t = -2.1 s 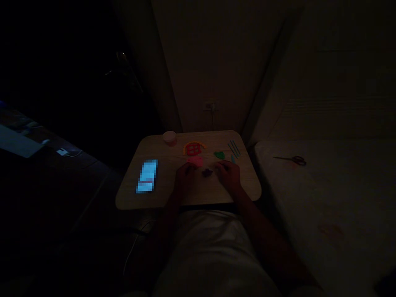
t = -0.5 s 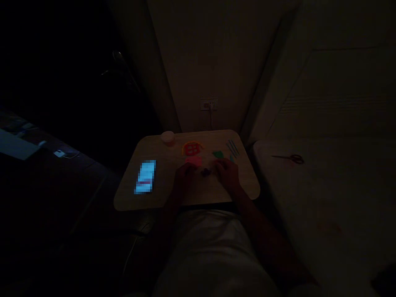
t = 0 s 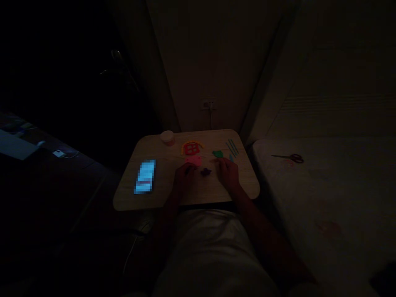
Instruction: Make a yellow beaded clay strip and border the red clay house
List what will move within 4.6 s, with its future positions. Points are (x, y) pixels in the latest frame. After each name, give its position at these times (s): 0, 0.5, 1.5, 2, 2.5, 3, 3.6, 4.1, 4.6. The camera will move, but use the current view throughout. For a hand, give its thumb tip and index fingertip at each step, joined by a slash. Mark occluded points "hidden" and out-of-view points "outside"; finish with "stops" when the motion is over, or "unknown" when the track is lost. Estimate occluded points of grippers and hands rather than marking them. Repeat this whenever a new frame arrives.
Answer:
right hand: (221, 159)/(214, 162) (220, 160)/(216, 154) (219, 160)/(214, 158) (216, 161)/(215, 169) (214, 163)/(211, 162) (213, 164)/(211, 161) stops

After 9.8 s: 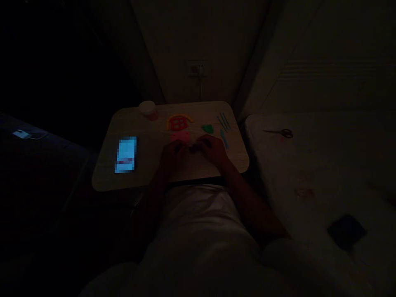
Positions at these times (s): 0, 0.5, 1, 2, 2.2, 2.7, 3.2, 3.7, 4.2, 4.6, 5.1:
left hand: (185, 147)/(187, 147) (185, 147)/(187, 147) (185, 146)/(187, 147) (184, 146)/(187, 147) (184, 147)/(187, 147) (182, 146)/(185, 146) (179, 149)/(184, 145) (194, 152)/(192, 147) (190, 150)/(188, 144) stops

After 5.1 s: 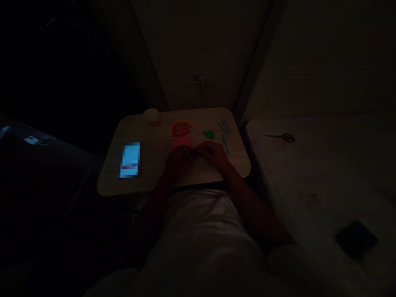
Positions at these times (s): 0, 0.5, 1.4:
left hand: (194, 155)/(192, 151) (186, 151)/(187, 148) (190, 153)/(189, 163)
right hand: (198, 150)/(197, 150) (202, 147)/(199, 147) (189, 158)/(188, 155)

